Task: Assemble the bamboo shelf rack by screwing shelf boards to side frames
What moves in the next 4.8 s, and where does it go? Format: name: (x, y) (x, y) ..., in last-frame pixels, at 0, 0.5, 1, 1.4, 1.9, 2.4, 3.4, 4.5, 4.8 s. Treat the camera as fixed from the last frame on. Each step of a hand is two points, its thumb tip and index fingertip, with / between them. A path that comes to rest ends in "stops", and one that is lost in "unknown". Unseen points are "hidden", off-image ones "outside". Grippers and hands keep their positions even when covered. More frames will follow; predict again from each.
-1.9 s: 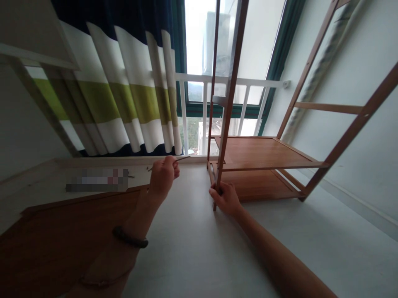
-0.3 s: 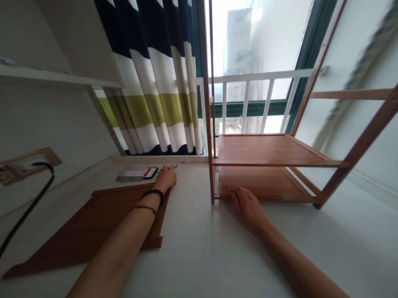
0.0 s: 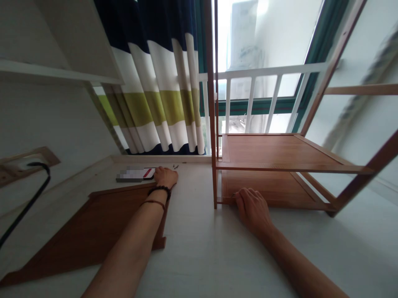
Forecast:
bamboo shelf rack: (277, 151) (277, 151) (277, 151) (277, 151) (277, 151) (273, 149) (238, 150) (250, 148) (247, 147)
small dark screw: hidden hidden (176, 167) (199, 184) (220, 209) hidden hidden hidden (315, 171)
left hand: (174, 171)/(170, 167) (180, 172)/(178, 169) (177, 167)/(174, 165) (196, 186)/(188, 184) (222, 213)/(211, 210) (222, 180)/(219, 175) (248, 200)/(244, 191) (290, 167)/(312, 181) (292, 168)/(312, 179)
right hand: (238, 195)/(239, 202) (237, 195)/(238, 202) (236, 195)/(239, 203) (237, 197)/(233, 202) (223, 211)/(222, 210) (263, 187)/(256, 188) (297, 173)/(291, 175) (337, 166)/(326, 177) (335, 171)/(316, 174)

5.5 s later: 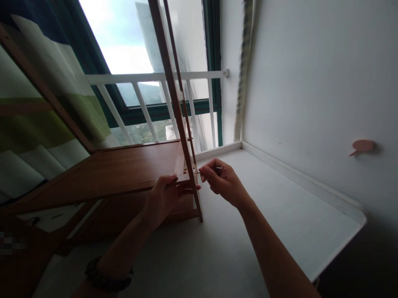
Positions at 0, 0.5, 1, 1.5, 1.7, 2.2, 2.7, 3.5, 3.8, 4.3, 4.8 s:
bamboo shelf rack: (124, 168) (124, 168) (123, 169) (120, 170) (117, 172) (116, 172) (115, 172) stops
metal hex key: (218, 169) (218, 172) (216, 170) (215, 171) (214, 172) (210, 174) (213, 174) (210, 174) (212, 173) (211, 174) (217, 169)
right hand: (204, 169)/(205, 175) (202, 175)/(204, 179) (201, 173)/(205, 178) (201, 170)/(208, 180) (199, 173)/(207, 181) (197, 171)/(205, 181) (195, 173)/(203, 180) (195, 174)/(203, 182) (202, 172)/(199, 176) (197, 174)/(201, 180) (218, 158)/(212, 170)

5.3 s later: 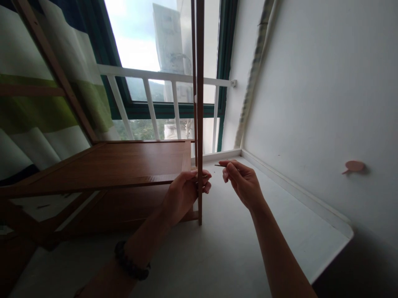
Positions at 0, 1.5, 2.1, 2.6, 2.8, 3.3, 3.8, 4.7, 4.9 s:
metal hex key: (222, 166) (218, 179) (217, 178) (217, 176) (217, 177) stops
left hand: (196, 172)/(208, 176) (197, 173)/(208, 179) (198, 172)/(207, 178) (198, 171)/(205, 179) (198, 170)/(206, 179) (201, 183)/(192, 179) (201, 181)/(194, 170) (202, 183)/(198, 176) (203, 183)/(196, 177)
right hand: (229, 166)/(220, 164) (222, 183)/(226, 182) (222, 182)/(227, 181) (221, 178)/(221, 176) (221, 178)/(221, 177) (220, 177)/(220, 175) (220, 176)/(220, 176) (224, 175)/(221, 169) (225, 175)/(222, 174)

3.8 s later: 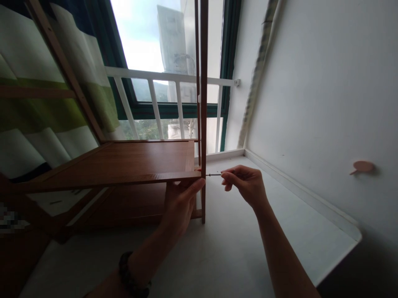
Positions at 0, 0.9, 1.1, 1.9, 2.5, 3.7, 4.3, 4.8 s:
left hand: (205, 180)/(197, 169) (206, 182)/(201, 175) (206, 182)/(199, 176) (206, 182)/(200, 175) (207, 182)/(202, 177) (200, 178)/(200, 172) stops
right hand: (223, 175)/(223, 176) (227, 174)/(224, 168) (228, 174)/(225, 173) (224, 172)/(225, 173) (228, 171)/(225, 176) (228, 178)/(225, 173) (227, 170)/(221, 182) (228, 174)/(228, 164)

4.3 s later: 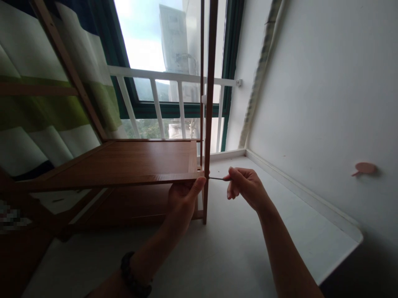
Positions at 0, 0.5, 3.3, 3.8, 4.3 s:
left hand: (203, 179)/(206, 172) (204, 179)/(204, 171) (203, 180)/(203, 183) unknown
right hand: (230, 170)/(224, 181) (230, 174)/(231, 164) (235, 171)/(226, 175) (234, 178)/(226, 172) (228, 184)/(224, 180)

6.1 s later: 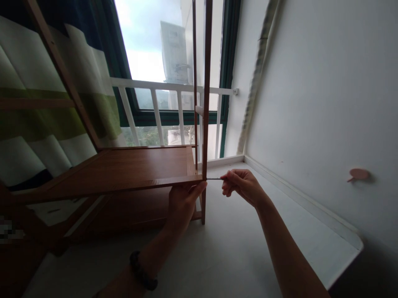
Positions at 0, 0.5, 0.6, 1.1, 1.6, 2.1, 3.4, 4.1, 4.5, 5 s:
left hand: (207, 183)/(205, 180) (210, 196)/(211, 192) (205, 199)/(207, 193) (211, 184)/(201, 167) (207, 179)/(202, 176) stops
right hand: (228, 174)/(222, 180) (225, 170)/(221, 172) (226, 171)/(221, 174) (226, 173)/(220, 174) (225, 175)/(217, 173) (228, 185)/(220, 172) (225, 175)/(220, 169) (222, 173)/(228, 187) (228, 184)/(223, 174) (225, 170)/(224, 172)

